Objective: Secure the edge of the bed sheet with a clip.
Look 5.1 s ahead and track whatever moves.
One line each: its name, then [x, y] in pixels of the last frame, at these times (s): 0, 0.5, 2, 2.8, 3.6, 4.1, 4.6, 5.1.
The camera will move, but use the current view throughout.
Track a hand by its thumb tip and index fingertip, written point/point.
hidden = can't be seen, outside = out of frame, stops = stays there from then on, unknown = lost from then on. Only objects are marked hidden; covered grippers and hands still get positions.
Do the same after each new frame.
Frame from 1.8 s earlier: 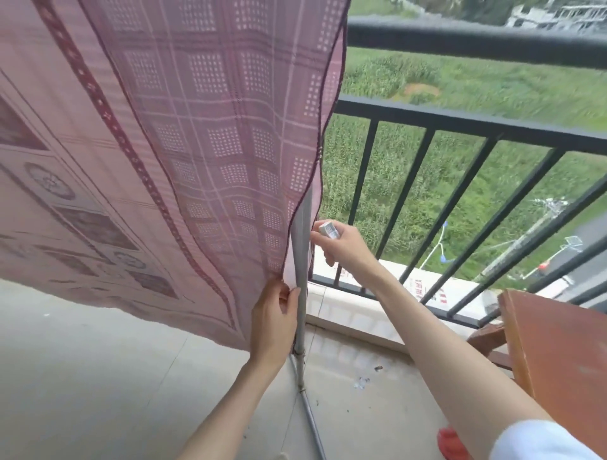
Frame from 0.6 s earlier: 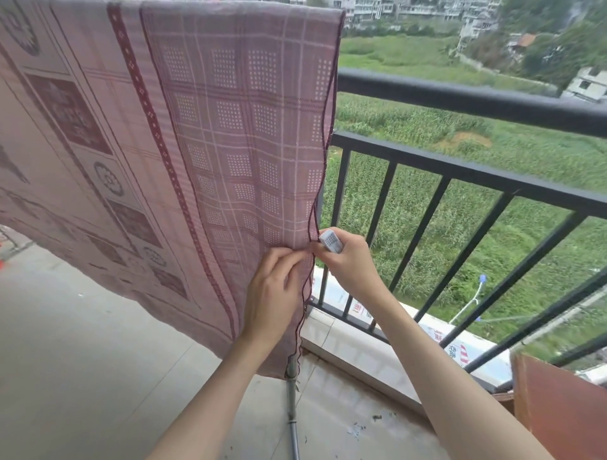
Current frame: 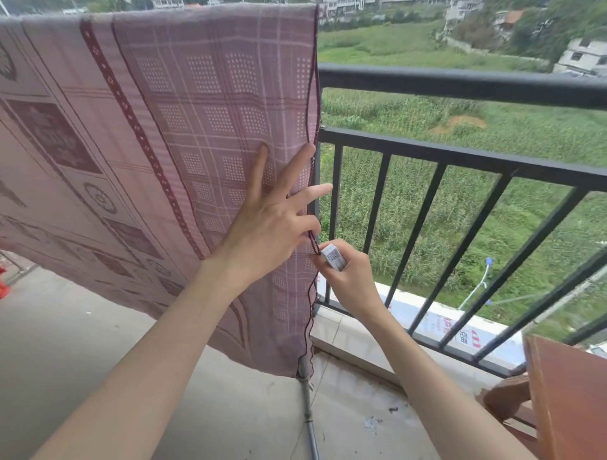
pink patterned bed sheet: [171, 166] [175, 171] [193, 169] outside outside outside outside [269, 296]
pale grey plastic clip: [334, 257] [349, 264] [341, 256] [346, 265] [346, 265] [346, 265] [346, 265] hidden
pale grey plastic clip: hidden hidden hidden outside outside outside outside [353, 359]
left hand: [304, 235]/[305, 231] [316, 227]/[307, 227] [329, 225]/[324, 230] [504, 446]/[523, 400] outside outside [331, 423]/[327, 412] [302, 363]/[298, 367]
right hand: [311, 253]/[315, 259] [330, 270]/[330, 252] [344, 263]/[341, 247] outside/[588, 417] outside outside outside/[422, 456] [334, 362]/[342, 371]

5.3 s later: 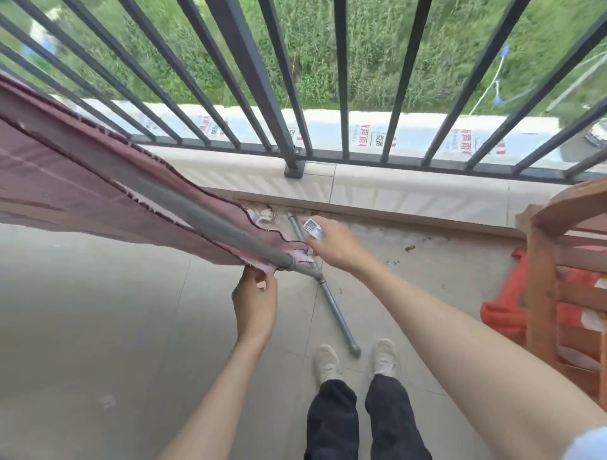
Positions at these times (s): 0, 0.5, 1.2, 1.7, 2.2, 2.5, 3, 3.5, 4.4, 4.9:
pink patterned bed sheet: [104, 190] [158, 217] [173, 269] [183, 234] [179, 227] [181, 228] [189, 227] [183, 228] [167, 231] [166, 230]
pale grey plastic clip: [313, 229] [287, 226] [308, 225] [300, 254] [305, 252] [309, 255] [320, 276] [314, 278] [295, 269] [293, 266]
left hand: [265, 265]/[268, 271] [269, 281]/[272, 289] [223, 329]/[221, 331] [282, 278]/[281, 273] [282, 250]/[280, 255] [268, 254]/[277, 264] [273, 262]/[271, 262] [276, 257]/[280, 265] [277, 258]/[282, 274] [277, 258]/[288, 263]
right hand: [307, 235]/[304, 230] [288, 233]/[284, 234] [297, 231]/[300, 233] [293, 259]/[292, 261] [305, 269]/[277, 254] [304, 270]/[282, 258] [317, 286]/[309, 279] [314, 286]/[305, 283] [303, 275]/[295, 281] [301, 263]/[298, 276]

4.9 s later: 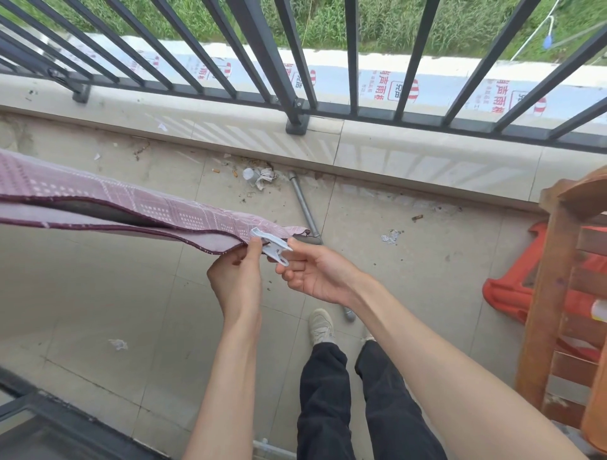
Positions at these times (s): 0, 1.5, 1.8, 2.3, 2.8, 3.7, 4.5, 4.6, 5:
pink patterned bed sheet: [123, 201] outside stops
pale grey plastic clip: [271, 246] hidden hidden [285, 242] [285, 242] hidden hidden hidden hidden
left hand: [255, 235]/[265, 243] outside outside outside outside outside outside outside outside
right hand: [283, 241]/[277, 256] outside outside outside outside outside outside outside outside

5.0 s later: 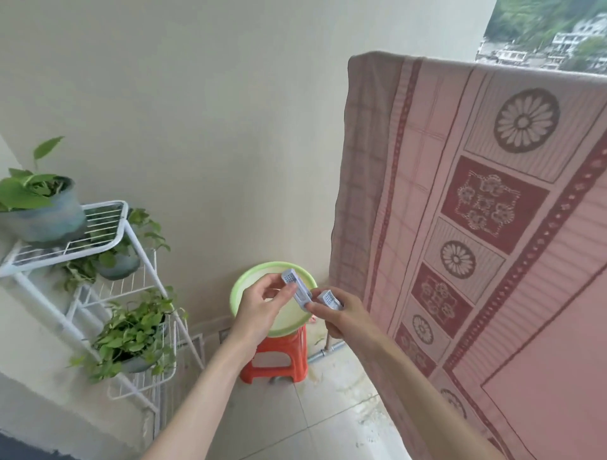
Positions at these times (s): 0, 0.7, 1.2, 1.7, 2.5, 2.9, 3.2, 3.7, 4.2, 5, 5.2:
pink patterned bed sheet: [484, 247] [484, 247] [484, 247] [459, 221] [446, 224] [440, 225] [439, 227] [441, 227] [411, 242] [387, 263] [392, 278]
pale grey plastic clip: [297, 287] [312, 194] [334, 217] [338, 229] [329, 217] [331, 207] [335, 205] [338, 200] stops
pale grey plastic clip: [329, 301] [328, 208] [344, 228] [346, 237] [327, 229] [317, 220] [322, 216] [321, 221] [320, 259] [325, 274] [325, 277]
left hand: [296, 282]/[297, 277] [309, 193]/[313, 193] [331, 205]/[337, 196] [349, 210]/[363, 200] [345, 203]/[342, 202] [347, 198]/[341, 200] [347, 197]/[342, 196] [343, 198]/[341, 200] [326, 243]/[335, 239] [338, 264]/[336, 257] [340, 271]/[342, 271]
right hand: [304, 306]/[305, 303] [314, 206]/[315, 209] [334, 224]/[335, 231] [340, 232]/[348, 231] [323, 223]/[323, 222] [322, 210]/[321, 212] [327, 207]/[325, 207] [330, 211]/[323, 211] [319, 260]/[317, 255] [320, 277]/[320, 274] [322, 279]/[319, 277]

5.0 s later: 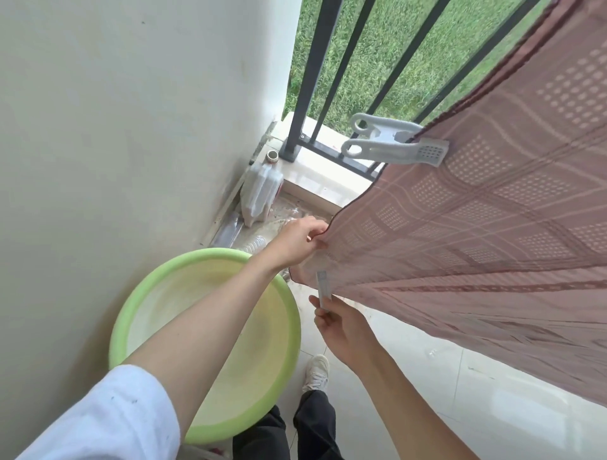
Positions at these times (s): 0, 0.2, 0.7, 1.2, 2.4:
pink patterned bed sheet: [484, 228] [470, 235] [426, 250] [420, 249] [454, 238]
pale grey plastic clip: [323, 288] [317, 287] [292, 278] [290, 266] [307, 259]
left hand: [323, 244]/[325, 244] [321, 246]/[325, 242] [315, 244]/[309, 242] [312, 240]/[307, 245] [300, 249]/[297, 245]
right hand: [317, 300]/[314, 296] [315, 294]/[310, 296] [288, 289]/[280, 291] [280, 278]/[273, 274] [307, 268]/[297, 265]

